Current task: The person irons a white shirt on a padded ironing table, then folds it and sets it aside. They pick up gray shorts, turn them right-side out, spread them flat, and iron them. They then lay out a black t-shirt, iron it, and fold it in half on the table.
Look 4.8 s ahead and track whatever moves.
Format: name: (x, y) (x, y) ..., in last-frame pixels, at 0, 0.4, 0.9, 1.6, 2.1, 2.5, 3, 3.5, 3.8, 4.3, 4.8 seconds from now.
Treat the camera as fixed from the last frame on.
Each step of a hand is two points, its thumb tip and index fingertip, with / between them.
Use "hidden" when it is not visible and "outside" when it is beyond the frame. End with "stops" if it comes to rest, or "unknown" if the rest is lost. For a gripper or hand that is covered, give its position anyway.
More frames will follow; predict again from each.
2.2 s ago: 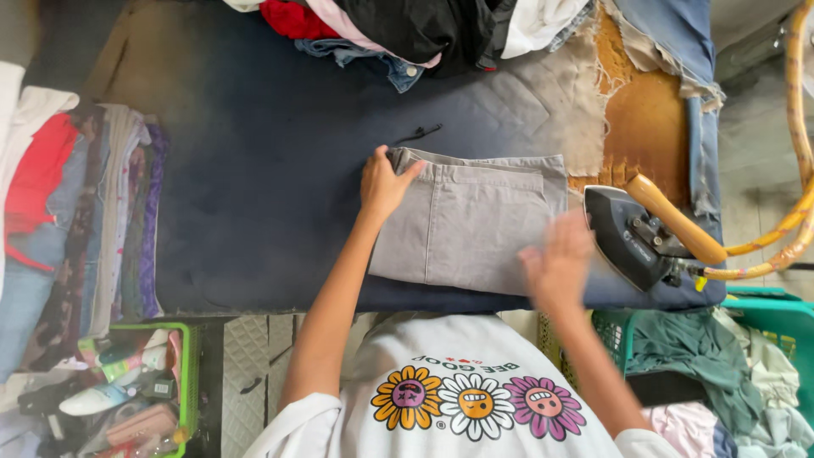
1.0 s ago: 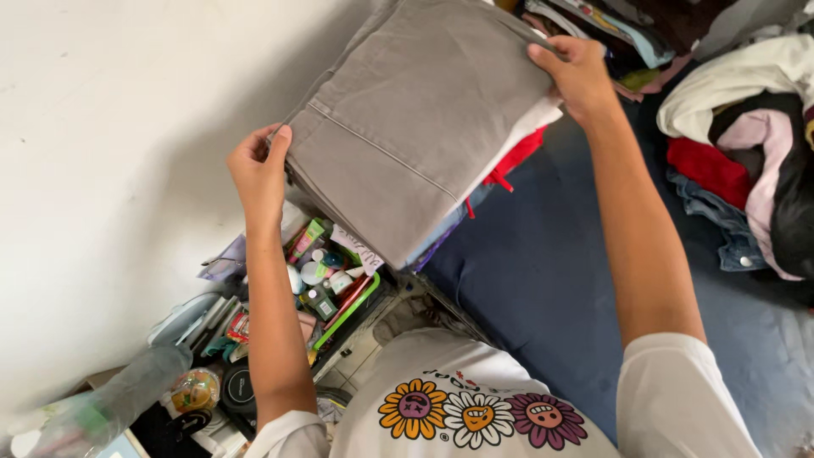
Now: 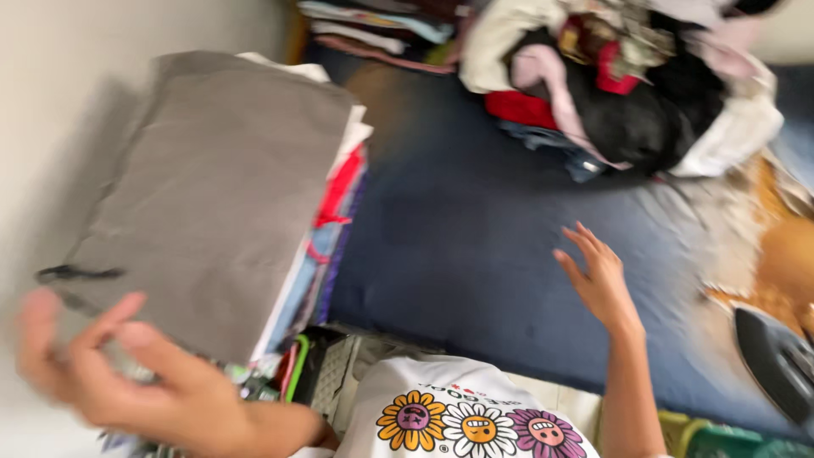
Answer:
black Suzuki t-shirt: (623, 121) (623, 121) (564, 155) (622, 279) (731, 384) (630, 295) (611, 293) (661, 314) (660, 330) (706, 411) (684, 448)
left hand: (163, 312)/(156, 292) (652, 192)/(658, 152) (573, 201)/(560, 202) (561, 271)/(554, 237) (625, 338)/(621, 317) (485, 280)/(482, 243) (493, 272)/(491, 253) (561, 362)/(567, 350) (580, 297)/(595, 266) outside outside/(667, 456)
right hand: (560, 258)/(570, 232) (734, 433)/(742, 420) (635, 335)/(646, 308) (748, 457)/(747, 432) outside (707, 404)/(719, 387) (759, 358)/(753, 350) (565, 335)/(571, 316) (713, 426)/(708, 414) outside outside

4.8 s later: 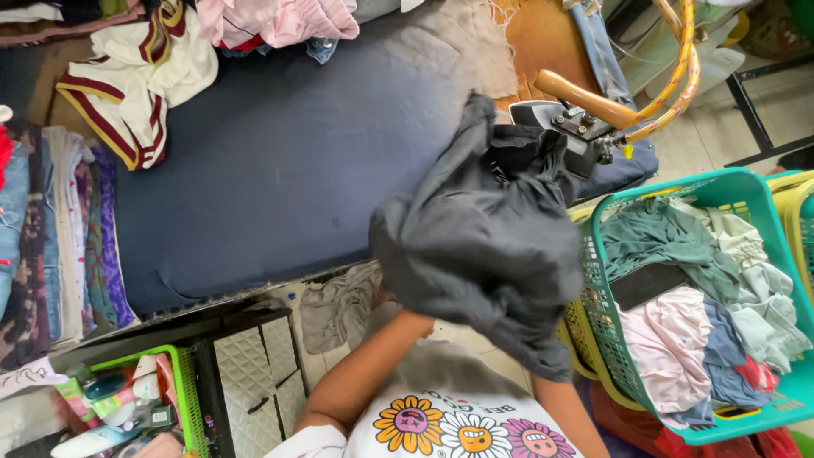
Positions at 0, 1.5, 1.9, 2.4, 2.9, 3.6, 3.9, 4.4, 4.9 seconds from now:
black Suzuki t-shirt: (483, 242) (513, 301) (479, 297) (463, 316) (442, 317) (361, 177) (366, 180) (375, 178) (396, 224)
left hand: (495, 279)/(503, 259) (384, 236)/(400, 215) (347, 230)/(361, 207) (415, 296)/(428, 280) (231, 288)/(255, 267) (144, 60)/(100, 33) (194, 128)/(174, 109) (318, 259)/(293, 251) (341, 306)/(341, 298)
right hand: (504, 278)/(503, 267) (677, 313)/(679, 279) (647, 307)/(640, 268) (545, 292)/(525, 276) (674, 334)/(678, 305) (708, 42)/(720, 46) (564, 174)/(557, 176) (469, 241)/(468, 240) (520, 309)/(533, 291)

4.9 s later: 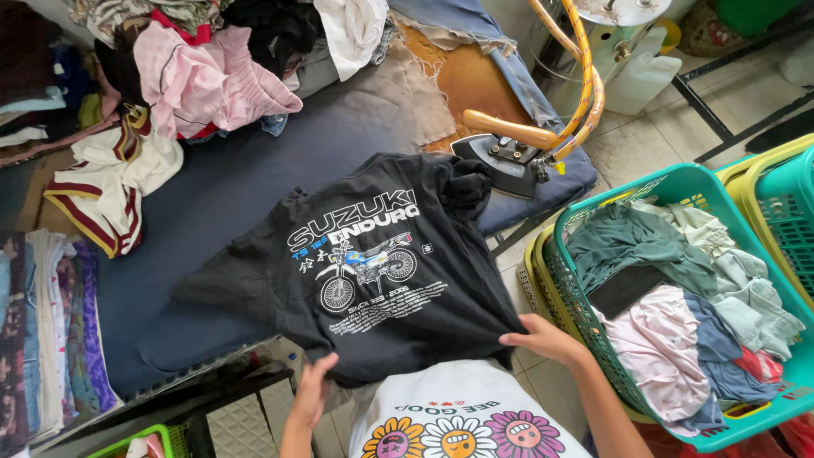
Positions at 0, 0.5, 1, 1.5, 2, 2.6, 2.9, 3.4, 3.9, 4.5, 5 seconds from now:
black Suzuki t-shirt: (371, 270) (387, 281) (380, 278) (382, 283) (381, 287) (376, 288) (378, 293) (378, 313) (383, 312) (265, 121) (378, 215)
left hand: (328, 359)/(329, 351) (310, 370)/(314, 349) (284, 357)/(257, 324) (249, 375)/(248, 367) (217, 365)/(209, 380) (183, 415)/(199, 391) (211, 410)/(204, 400) outside/(165, 449) outside outside (357, 426)/(345, 408)
right hand: (504, 335)/(518, 315) (535, 345)/(539, 332) (525, 394)/(520, 379) (561, 353)/(555, 345) (538, 386)/(547, 340) (563, 339)/(550, 324) (600, 322)/(595, 316) (601, 346)/(589, 334) (614, 257)/(599, 254) (552, 60)/(537, 61) (560, 223)/(550, 217)

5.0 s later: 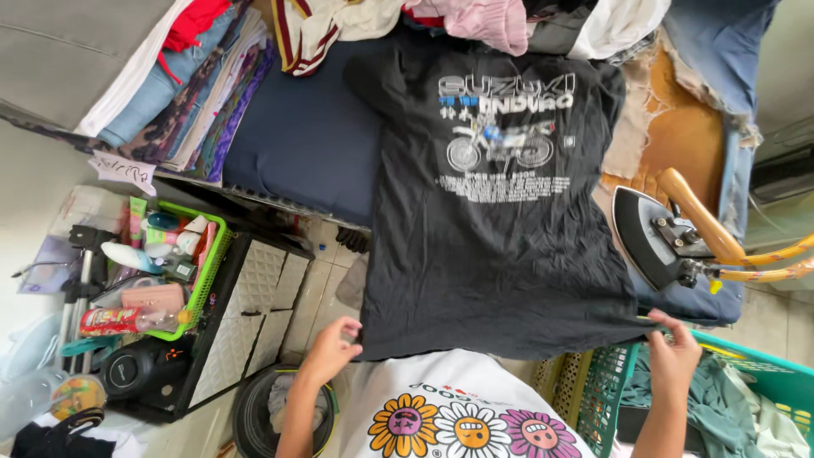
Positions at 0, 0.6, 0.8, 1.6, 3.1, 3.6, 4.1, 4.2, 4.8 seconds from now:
black Suzuki t-shirt: (499, 197) (493, 182) (487, 185) (474, 101) (452, 235) (463, 11) (472, 163) (470, 179) (468, 188)
left hand: (357, 345)/(357, 324) (371, 103)/(345, 83) (388, 74)/(363, 60) (244, 206)/(238, 194) (150, 197)/(148, 185) outside (303, 174)/(303, 190) (305, 190)/(304, 209) (328, 66)/(315, 87)
right hand: (658, 331)/(652, 319) (599, 205)/(593, 197) (582, 116)/(604, 112) outside (705, 302)/(697, 304) (709, 100)/(706, 93) (617, 250)/(629, 257) (618, 258)/(631, 265) (636, 135)/(645, 131)

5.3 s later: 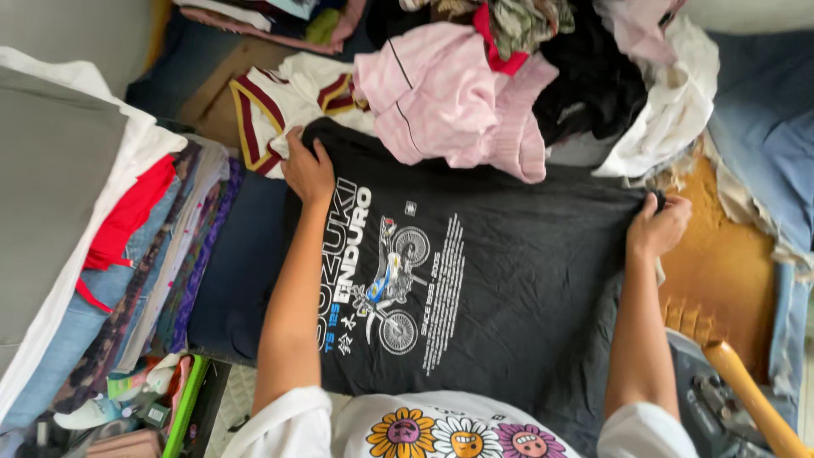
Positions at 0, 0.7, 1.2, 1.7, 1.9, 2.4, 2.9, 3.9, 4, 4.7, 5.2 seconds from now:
black Suzuki t-shirt: (471, 280) (462, 275) (469, 283) (455, 263) (454, 273) (463, 284) (453, 271) (461, 277) (463, 275) (452, 287) (466, 253)
steam iron with wooden handle: (725, 405) (725, 405) (697, 391) (479, 360) (276, 360) (677, 420) (370, 266) (672, 369) (703, 380) (709, 388) (709, 388)
left hand: (319, 133)/(294, 117) (296, 252)/(269, 235) (268, 310)/(255, 320) (265, 358)/(278, 353) (226, 382)/(257, 384) (262, 267)/(255, 257) (261, 185)/(257, 187) (232, 348)/(242, 332) (239, 354)/(262, 326) (214, 312)/(243, 314) (270, 277)/(261, 287)
right hand: (652, 185)/(675, 189) (546, 311)/(568, 283) (712, 374)/(752, 352) (511, 327)/(511, 317) (287, 327)/(282, 309) (697, 396)/(724, 392) (392, 245)/(378, 230) unknown

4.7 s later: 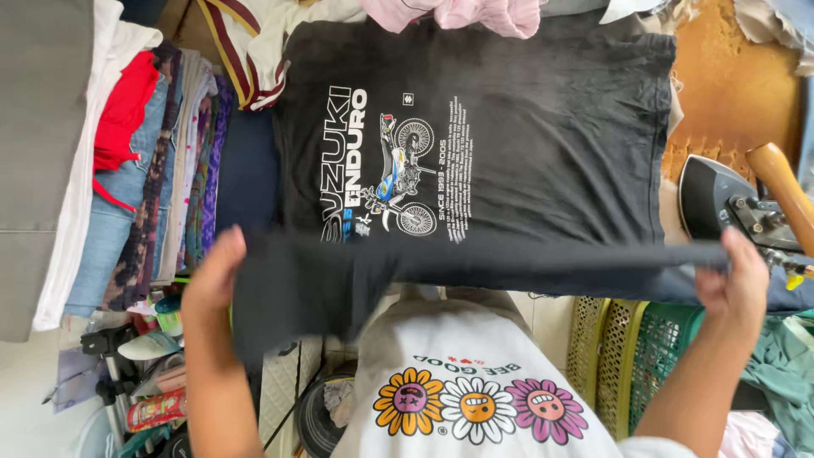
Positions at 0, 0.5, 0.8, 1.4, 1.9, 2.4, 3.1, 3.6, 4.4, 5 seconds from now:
black Suzuki t-shirt: (464, 172) (474, 139) (469, 142) (470, 150) (463, 153) (463, 154) (458, 148) (461, 138) (463, 142) (465, 154)
steam iron with wooden handle: (735, 210) (735, 210) (735, 210) (735, 210) (735, 210) (735, 210) (736, 211) (599, 192) (682, 214) (708, 216)
left hand: (237, 228)/(265, 232) (283, 196)/(277, 209) (262, 222)/(258, 226) (300, 211)/(288, 208) (442, 221)/(429, 182) (460, 233)/(445, 177) (421, 225)/(397, 185) (267, 233)/(260, 238) (256, 185)/(255, 180) (340, 86)/(329, 89)
right hand: (734, 236)/(722, 247) (657, 222)/(667, 227) (679, 223)/(697, 225) (653, 223)/(666, 215) (610, 196)/(632, 169) (650, 170)/(668, 160) (700, 214)/(753, 161) (625, 185)/(626, 162) (716, 203)/(740, 212) (500, 137)/(530, 94)

